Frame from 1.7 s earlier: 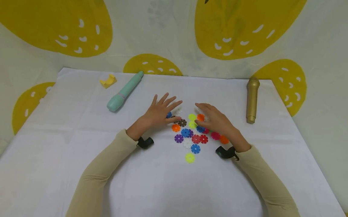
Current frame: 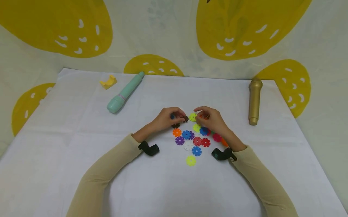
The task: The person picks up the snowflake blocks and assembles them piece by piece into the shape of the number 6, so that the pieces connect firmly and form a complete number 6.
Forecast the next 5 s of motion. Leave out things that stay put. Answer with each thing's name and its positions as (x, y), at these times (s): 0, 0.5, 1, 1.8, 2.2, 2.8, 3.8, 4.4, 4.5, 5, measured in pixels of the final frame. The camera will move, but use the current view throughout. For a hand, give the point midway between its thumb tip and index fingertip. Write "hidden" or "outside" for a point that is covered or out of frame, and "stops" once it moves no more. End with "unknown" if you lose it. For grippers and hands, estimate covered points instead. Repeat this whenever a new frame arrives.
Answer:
neon yellow snowflake block: (197, 128) (197, 128) (197, 128) (197, 128) (197, 128) (197, 128) (197, 127) (197, 126) (196, 124) (197, 117)
right hand: (199, 115) (198, 111) (197, 113) (197, 114) (196, 113) (195, 114) (199, 127) (198, 125) (198, 124) (200, 116)

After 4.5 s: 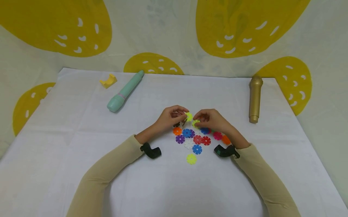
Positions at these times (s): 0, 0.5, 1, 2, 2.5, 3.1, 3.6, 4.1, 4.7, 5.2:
neon yellow snowflake block: (196, 122) (197, 115) (196, 115) (194, 117) (194, 118) (193, 118) (193, 117) (192, 115) (191, 113) (191, 110)
right hand: (198, 123) (200, 114) (199, 117) (198, 118) (196, 120) (195, 120) (199, 117) (204, 116) (204, 116) (203, 112)

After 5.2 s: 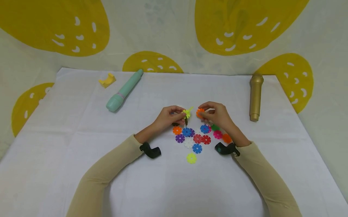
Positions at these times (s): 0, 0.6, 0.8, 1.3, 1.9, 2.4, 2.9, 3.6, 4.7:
brown snowflake block: (186, 121) (184, 122) (184, 122) (183, 123) (183, 124) (181, 130) (181, 130) (181, 131) (183, 132)
neon yellow snowflake block: (186, 114) (187, 115) (187, 115) (186, 116) (186, 116) (181, 123) stops
neon yellow snowflake block: (190, 109) (192, 111) (192, 111) (191, 113) (190, 113) (186, 118) (184, 117) stops
orange snowflake block: (200, 113) (199, 108) (199, 109) (197, 111) (196, 110) (191, 113) (188, 112) stops
blue snowflake block: (186, 132) (186, 132) (186, 132) (186, 132) (186, 132) (186, 132) (186, 132) (187, 130) (194, 112)
right hand: (203, 111) (204, 105) (203, 106) (201, 107) (200, 106) (195, 111) (193, 121) (191, 129) (199, 111)

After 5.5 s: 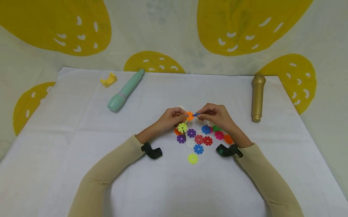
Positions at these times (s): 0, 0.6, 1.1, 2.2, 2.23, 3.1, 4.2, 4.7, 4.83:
purple snowflake block: (191, 133) (191, 133) (191, 133) (194, 126) (194, 125) (201, 110) (199, 112) stops
right hand: (202, 115) (201, 116) (197, 125) (197, 124) (197, 122) (206, 106) (203, 109) stops

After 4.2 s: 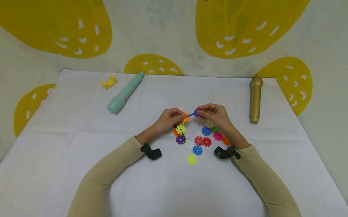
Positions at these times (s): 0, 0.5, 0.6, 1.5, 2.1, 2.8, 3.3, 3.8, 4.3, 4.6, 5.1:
brown snowflake block: (184, 137) (183, 137) (183, 138) (186, 142) (186, 144) (186, 144) (186, 144) (186, 144) (186, 144) stops
neon yellow snowflake block: (181, 130) (180, 130) (180, 130) (180, 135) (180, 138) (181, 138) (180, 138) (180, 138) (180, 138) (182, 138) (183, 139)
neon yellow snowflake block: (183, 123) (183, 123) (182, 124) (182, 129) (180, 132) (181, 131) (180, 132) (179, 131) (180, 131) stops
orange snowflake block: (186, 118) (186, 118) (186, 119) (182, 123) (180, 126) stops
blue snowflake block: (191, 115) (191, 115) (191, 115) (187, 118) (185, 120) stops
purple snowflake block: (197, 113) (197, 113) (197, 114) (191, 114) (190, 116) stops
white snowflake block: (198, 140) (198, 140) (198, 140) (198, 140) (198, 140) (198, 136) (200, 133) (198, 128) (200, 116) (197, 118) (197, 115)
right hand: (202, 110) (202, 111) (201, 111) (198, 111) (198, 121) (202, 135) (203, 134) (202, 127) (203, 117) stops

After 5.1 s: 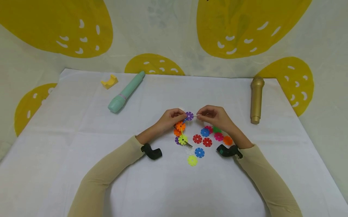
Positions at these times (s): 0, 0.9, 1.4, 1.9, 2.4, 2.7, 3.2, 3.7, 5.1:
neon yellow snowflake block: (183, 139) (183, 142) (183, 141) (185, 141) (186, 140) (186, 141) (186, 141) (186, 141) (187, 146)
neon yellow snowflake block: (182, 133) (182, 135) (182, 135) (183, 134) (184, 134) (183, 134) (184, 135) (184, 134) (183, 140)
orange snowflake block: (181, 126) (181, 128) (181, 128) (181, 127) (181, 128) (181, 128) (181, 128) (181, 128) (180, 134)
blue snowflake block: (184, 121) (186, 123) (186, 123) (184, 121) (183, 122) (183, 122) (183, 122) (183, 122) (180, 127)
purple snowflake block: (189, 116) (189, 118) (189, 117) (188, 116) (187, 116) (187, 117) (187, 117) (187, 116) (183, 122)
white snowflake block: (197, 115) (196, 118) (195, 117) (195, 114) (193, 113) (193, 114) (193, 114) (193, 114) (188, 117)
blue snowflake block: (205, 133) (205, 133) (205, 133) (205, 133) (205, 131) (202, 128) (200, 117) (200, 112) (193, 114)
right hand: (202, 117) (200, 119) (199, 119) (202, 120) (208, 133) (205, 127) (205, 115) (205, 110) (201, 112)

